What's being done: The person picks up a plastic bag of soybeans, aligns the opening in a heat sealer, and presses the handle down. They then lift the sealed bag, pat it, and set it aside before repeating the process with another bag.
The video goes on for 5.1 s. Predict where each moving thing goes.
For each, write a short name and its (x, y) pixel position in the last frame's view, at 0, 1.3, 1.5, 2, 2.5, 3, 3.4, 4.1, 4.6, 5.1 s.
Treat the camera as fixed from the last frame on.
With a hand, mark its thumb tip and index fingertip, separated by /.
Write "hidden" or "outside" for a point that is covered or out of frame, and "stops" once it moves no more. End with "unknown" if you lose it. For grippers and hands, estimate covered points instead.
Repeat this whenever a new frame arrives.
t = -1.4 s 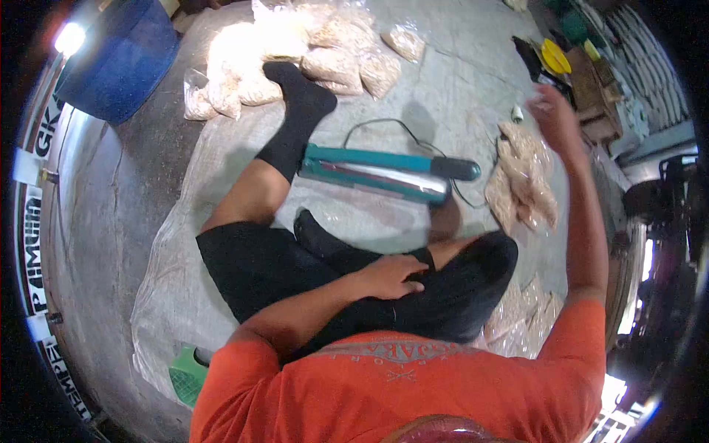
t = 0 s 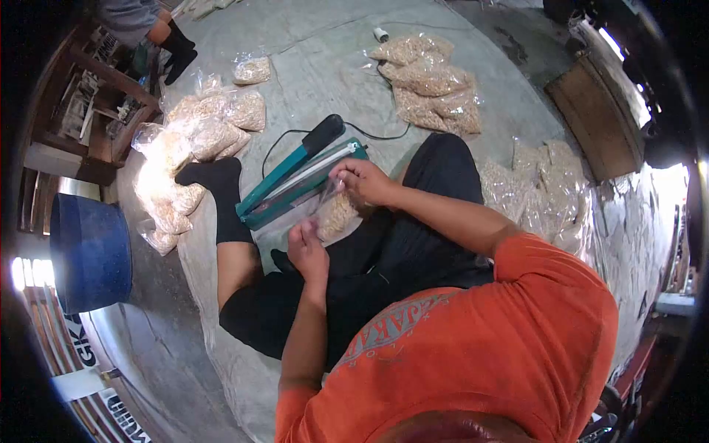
clear plastic bag of soybeans: (337, 213) (323, 213) (325, 211) (324, 210) (322, 204) stops
left hand: (309, 220)/(308, 222) (280, 213)/(282, 214) (285, 215)/(287, 215) (278, 208)/(282, 209) (279, 205)/(285, 203) (278, 198)/(284, 197) (279, 198)/(284, 197) (278, 197)/(282, 196) (279, 197)/(284, 197) (304, 225)/(311, 226)
right hand: (337, 174)/(331, 171) (341, 175)/(339, 174) (342, 166)/(340, 166) (336, 165)/(335, 166) (334, 153)/(333, 162) (339, 157)/(343, 153) (336, 157)/(344, 152) (326, 129)/(323, 119) (341, 137)/(339, 132) (343, 139)/(339, 134)

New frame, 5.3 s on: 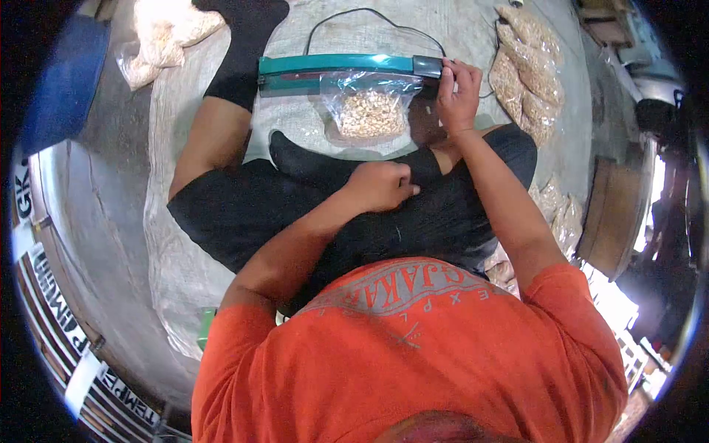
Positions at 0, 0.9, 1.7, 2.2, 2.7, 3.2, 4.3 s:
clear plastic bag of soybeans: (368, 110) (368, 110) (368, 110) (368, 110) (370, 108) (399, 134) (487, 178)
left hand: (417, 187)/(404, 179) (410, 167)/(397, 167) (409, 171)/(398, 168) (395, 182)/(406, 166) (331, 84)/(333, 86) (422, 128)/(416, 122) (523, 246)/(532, 195)
right hand: (446, 68)/(444, 59) (457, 77)/(458, 71) (479, 93)/(498, 81) (400, 163)/(406, 151) (422, 75)/(417, 85) (392, 164)/(381, 157) (529, 205)/(520, 210)

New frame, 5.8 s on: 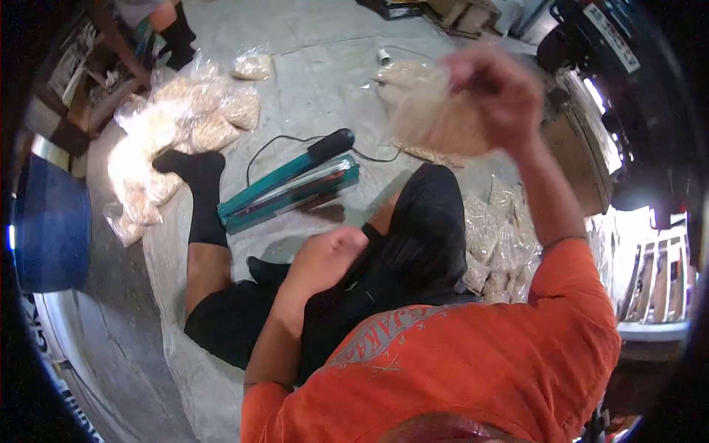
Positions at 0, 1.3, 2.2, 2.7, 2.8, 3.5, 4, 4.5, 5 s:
left hand: (374, 260)/(367, 245) (269, 215)/(270, 217) (268, 209)/(269, 208) (269, 207)/(269, 208) (271, 207)/(268, 209) (264, 206)/(269, 206) stops
right hand: (456, 84)/(449, 68) (337, 179)/(335, 184) (340, 179)/(341, 183) (342, 176)/(340, 180) (341, 176)/(339, 180) (338, 167)/(335, 175) (336, 164)/(335, 174) (341, 161)/(343, 159) (344, 145)/(345, 134)

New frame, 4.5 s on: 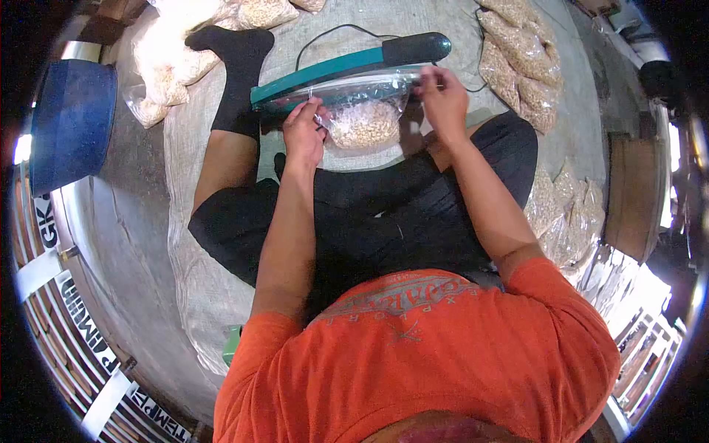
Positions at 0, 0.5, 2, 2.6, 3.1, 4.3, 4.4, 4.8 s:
left hand: (313, 96)/(318, 98) (313, 96)/(318, 99) (283, 118)/(293, 116) (281, 118)/(292, 117) (279, 112)/(292, 110) (315, 98)/(316, 97) (314, 99)/(316, 97) (314, 104)/(317, 104)
right hand: (419, 71)/(421, 70) (433, 53)/(437, 40) (427, 71)/(429, 62) (427, 70)/(430, 62) (429, 63)/(432, 53) (402, 78)/(408, 87) (404, 79)/(408, 87) (412, 86)/(413, 90)

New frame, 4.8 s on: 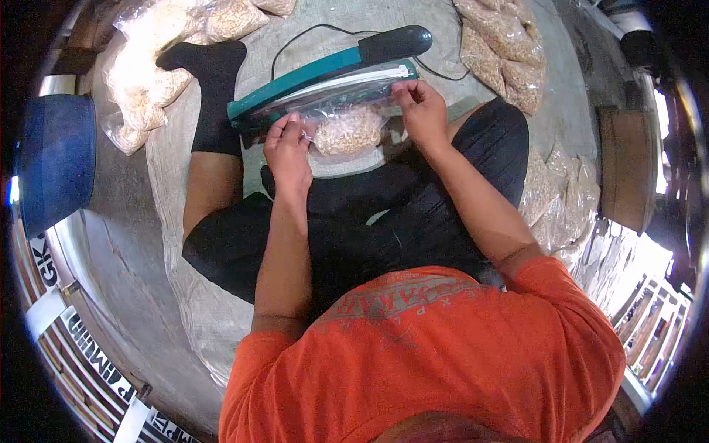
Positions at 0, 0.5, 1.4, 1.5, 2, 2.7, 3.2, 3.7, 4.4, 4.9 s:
right hand: (394, 83)/(396, 87) (394, 83)/(391, 87) (387, 77)/(390, 86) (385, 77)/(389, 85) (384, 77)/(389, 85) (420, 51)/(427, 35) (420, 63)/(425, 52) (415, 71)/(419, 62) stops

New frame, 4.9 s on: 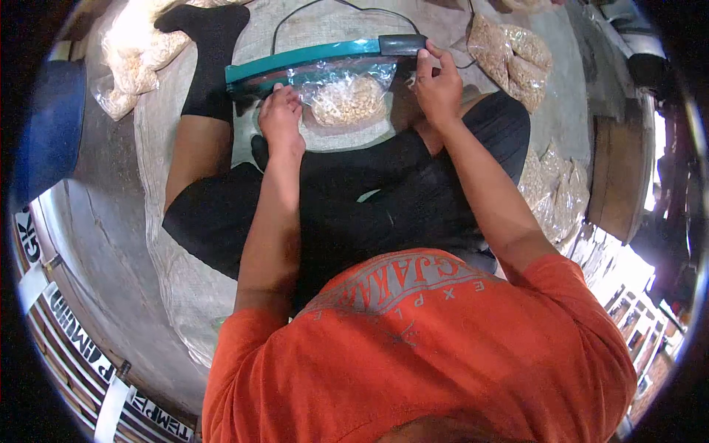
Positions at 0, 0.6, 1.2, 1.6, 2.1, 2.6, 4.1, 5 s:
clear plastic bag of soybeans: (347, 95) (347, 95) (347, 95) (347, 95) (344, 96) (344, 94) (506, 175) (491, 166)
left hand: (280, 82)/(289, 83) (272, 85)/(284, 86) (274, 83)/(285, 84) (271, 84)/(282, 83) (276, 85)/(286, 86) (306, 80)/(312, 81) (497, 159)/(489, 133) (489, 108)/(485, 111)
right hand: (421, 51)/(426, 43) (420, 51)/(427, 43) (426, 47)/(433, 38) (436, 17)/(444, 6) (397, 89)/(403, 82) (388, 64)/(394, 61) (541, 184)/(526, 187) (533, 173)/(526, 162)

